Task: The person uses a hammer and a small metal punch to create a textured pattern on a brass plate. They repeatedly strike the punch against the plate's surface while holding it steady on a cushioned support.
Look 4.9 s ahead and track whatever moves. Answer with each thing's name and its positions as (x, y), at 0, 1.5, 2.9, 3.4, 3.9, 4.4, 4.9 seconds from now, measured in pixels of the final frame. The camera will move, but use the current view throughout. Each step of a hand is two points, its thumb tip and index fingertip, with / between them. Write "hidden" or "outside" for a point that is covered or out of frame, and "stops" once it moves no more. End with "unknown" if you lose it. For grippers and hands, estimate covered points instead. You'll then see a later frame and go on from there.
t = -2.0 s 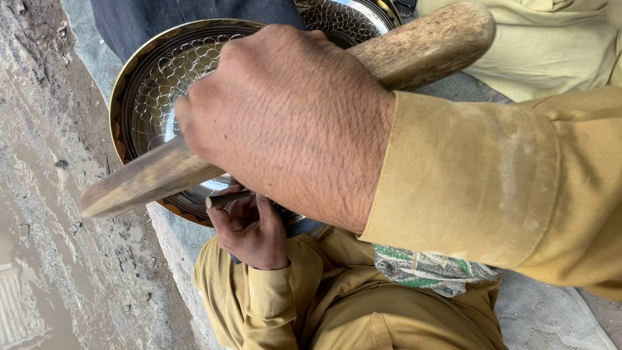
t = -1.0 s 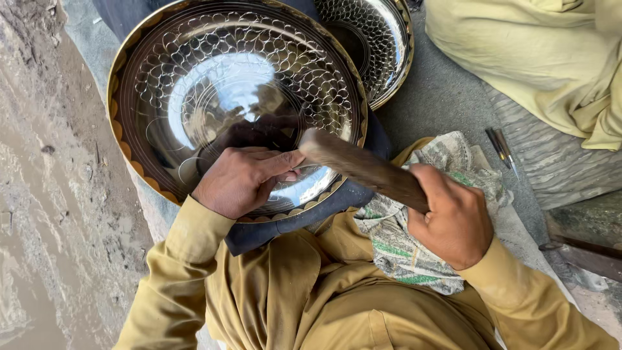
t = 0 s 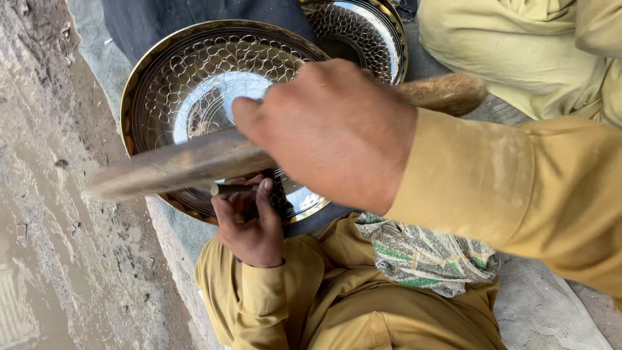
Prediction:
wooden stick mallet: (287, 138) (410, 195) (460, 205) (344, 112) (407, 153) (381, 181) (379, 159)
small metal punch: (235, 189) (175, 252) (165, 242) (238, 166) (311, 152) (327, 160) (308, 153)
large patterned brass plate: (236, 123) (230, 147) (230, 147) (225, 151) (224, 141) (228, 132) (227, 131)
left hand: (265, 182)/(239, 175) (202, 250)/(163, 235) (197, 247)/(162, 229) (263, 202)/(246, 177) (305, 169)/(315, 139) (307, 174)/(337, 154) (297, 169)/(309, 142)
right hand: (295, 142)/(303, 123) (402, 177)/(403, 177) (431, 181)/(437, 181) (349, 146)/(361, 108) (414, 181)/(430, 146) (391, 207)/(404, 185) (406, 182)/(409, 154)

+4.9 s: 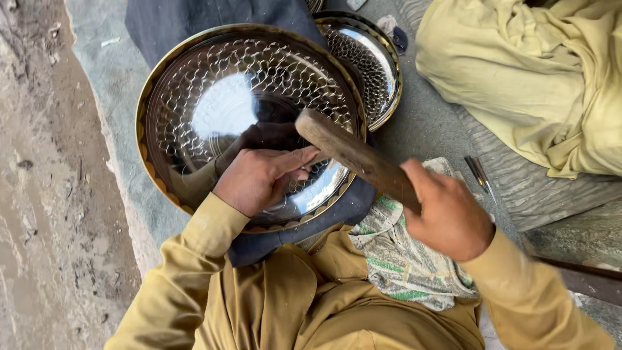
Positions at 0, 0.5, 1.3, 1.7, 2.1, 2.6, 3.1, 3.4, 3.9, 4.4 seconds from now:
wooden stick mallet: (379, 173) (319, 125) (357, 149) (407, 202) (384, 188) (381, 101) (350, 134) (366, 125) (381, 177) (368, 193)
small metal punch: (313, 160) (268, 161) (312, 158) (330, 178) (316, 167) (288, 159) (257, 168) (260, 166) (299, 166) (329, 179)
large patterned brass plate: (252, 127) (254, 131) (268, 121) (261, 124) (269, 121) (266, 119) (272, 114) (274, 116) (279, 111) (282, 116)
left hand: (301, 174)/(316, 150) (283, 172)/(268, 153) (307, 176)/(312, 143) (308, 189)/(334, 166) (308, 185)/(320, 157) (289, 173)/(289, 148) (279, 172)/(260, 166) (283, 171)/(269, 161) (295, 174)/(306, 153) (307, 189)/(331, 172)
right hand: (402, 196)/(407, 171) (388, 153)/(369, 123) (376, 184)/(382, 147) (393, 230)/(420, 209) (397, 224)/(398, 194) (410, 150)/(419, 124) (366, 141)/(349, 113) (361, 129)/(350, 100) (420, 210)/(412, 167) (384, 226)/(394, 199)

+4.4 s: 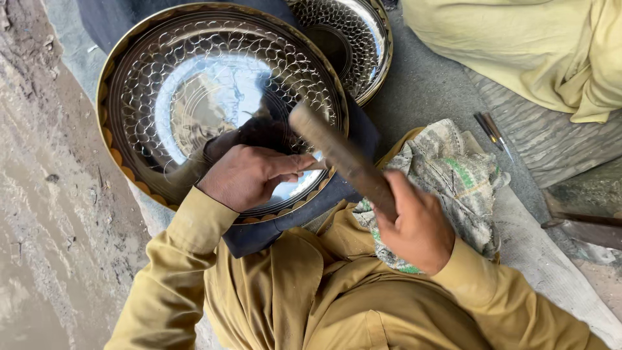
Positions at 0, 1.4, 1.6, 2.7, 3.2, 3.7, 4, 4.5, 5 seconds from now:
wooden stick mallet: (357, 175) (303, 111) (308, 116) (361, 177) (353, 166) (290, 119) (309, 107) (341, 125) (363, 188)
small metal punch: (311, 167) (231, 166) (259, 155) (309, 167) (289, 167) (238, 175) (261, 160) (271, 156) (319, 177)
large patterned brass plate: (223, 114) (216, 125) (223, 123) (225, 116) (223, 118) (218, 119) (218, 122) (219, 118) (223, 109)
left hand: (291, 181)/(312, 159) (257, 171)/(235, 156) (273, 173)/(255, 143) (289, 185)/(316, 164) (288, 180)/(289, 153) (266, 180)/(251, 172) (271, 178)/(264, 162) (282, 175)/(273, 145) (299, 190)/(323, 171)
right hand: (378, 207)/(384, 178) (328, 109)/(287, 68) (355, 138)/(333, 98) (369, 217)/(376, 187) (384, 189)/(384, 160) (343, 128)/(313, 111) (348, 109)/(312, 74) (410, 150)/(376, 125) (375, 222)/(385, 192)

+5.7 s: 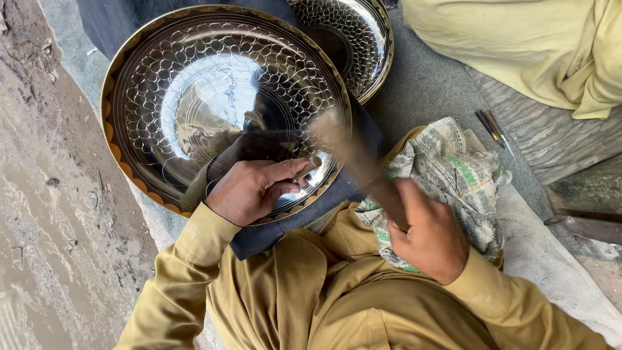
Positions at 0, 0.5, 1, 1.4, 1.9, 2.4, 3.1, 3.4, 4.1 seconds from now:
wooden stick mallet: (372, 183) (329, 114) (327, 110) (365, 137) (370, 201) (402, 197) (387, 199) (392, 205) (385, 194)
small metal punch: (306, 169) (281, 167) (285, 160) (285, 162) (318, 188) (321, 190) (317, 200) (322, 198) (317, 190)
large patterned brass plate: (226, 116) (226, 116) (230, 113) (226, 117) (231, 116) (232, 124) (235, 133) (232, 123) (232, 123)
left hand: (296, 189)/(309, 157) (282, 187)/(282, 155) (286, 184)/(275, 151) (292, 184)/(281, 151) (304, 205)/(325, 178) (311, 210)/(329, 178) (306, 215)/(326, 188) (302, 213)/(327, 190) (303, 209)/(323, 181)
right hand: (389, 212)/(396, 182) (374, 154)/(363, 133) (379, 134)/(356, 106) (409, 166)/(388, 138) (384, 229)/(389, 202) (388, 221)/(408, 200) (378, 225)/(395, 203) (380, 230)/(395, 204) (382, 225)/(395, 201)

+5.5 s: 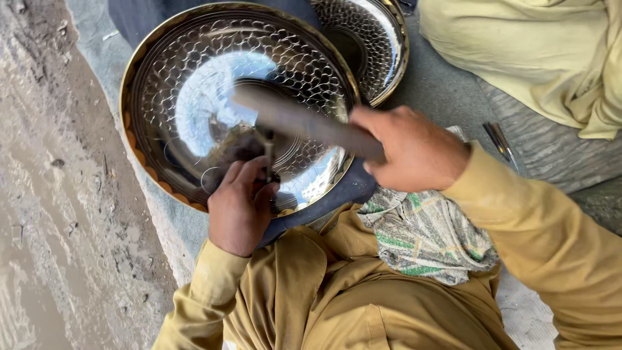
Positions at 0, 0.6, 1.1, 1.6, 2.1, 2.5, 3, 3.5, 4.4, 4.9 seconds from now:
wooden stick mallet: (338, 133) (317, 125) (376, 139) (377, 184) (364, 144) (295, 114) (276, 91) (315, 111) (365, 145) (269, 103)
small metal punch: (268, 160) (250, 173) (267, 169) (306, 176) (258, 164) (243, 176) (234, 182) (257, 163) (267, 168) (246, 182)
large patterned brass plate: (240, 110) (239, 115) (237, 113) (236, 115) (237, 115) (237, 117) (234, 119) (235, 116) (241, 113) (234, 121)
left hand: (274, 186)/(270, 159) (275, 181)/(251, 169) (281, 183)/(262, 157) (296, 193)/(309, 164) (274, 185)/(255, 155) (268, 183)/(240, 171) (265, 186)/(241, 179) (279, 184)/(262, 157) (278, 188)/(265, 160) (267, 188)/(244, 164)
right hand: (371, 170)/(351, 138) (359, 149)/(345, 114) (387, 150)/(366, 125) (386, 219)/(394, 197) (381, 181)/(389, 150) (314, 126)/(291, 108) (276, 102)/(263, 76) (358, 135)/(334, 113) (376, 154)/(356, 127) (287, 111)/(267, 81)

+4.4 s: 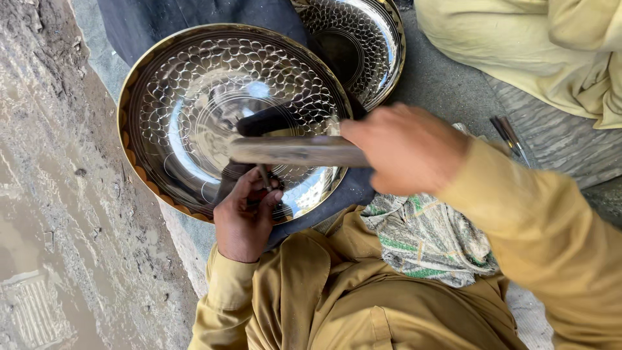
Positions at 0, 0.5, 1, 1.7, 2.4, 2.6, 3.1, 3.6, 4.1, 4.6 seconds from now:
wooden stick mallet: (360, 152) (258, 115) (345, 143) (264, 104) (261, 114) (309, 108) (306, 112) (378, 188) (370, 202) (286, 130)
small metal punch: (264, 177) (244, 192) (263, 187) (245, 186) (246, 188) (248, 187) (261, 172) (304, 185) (298, 191) (258, 185)
large patterned brass plate: (235, 124) (228, 133) (231, 127) (236, 133) (231, 134) (231, 131) (234, 137) (236, 137) (246, 140) (243, 147)
left hand: (277, 197)/(262, 169) (265, 197)/(241, 174) (280, 192)/(265, 174) (272, 194)/(239, 179) (271, 191)/(242, 185) (275, 189)/(245, 183) (283, 190)/(263, 166) (302, 203)/(307, 173) (301, 209)/(306, 184) (283, 197)/(264, 182)
right hand: (372, 160)/(350, 133) (277, 122)/(255, 94) (355, 158)/(321, 128) (298, 118)/(270, 83) (266, 122)/(251, 96) (286, 133)/(284, 119) (366, 138)/(345, 122) (393, 211)/(395, 186) (375, 227)/(388, 209) (333, 142)/(312, 117)

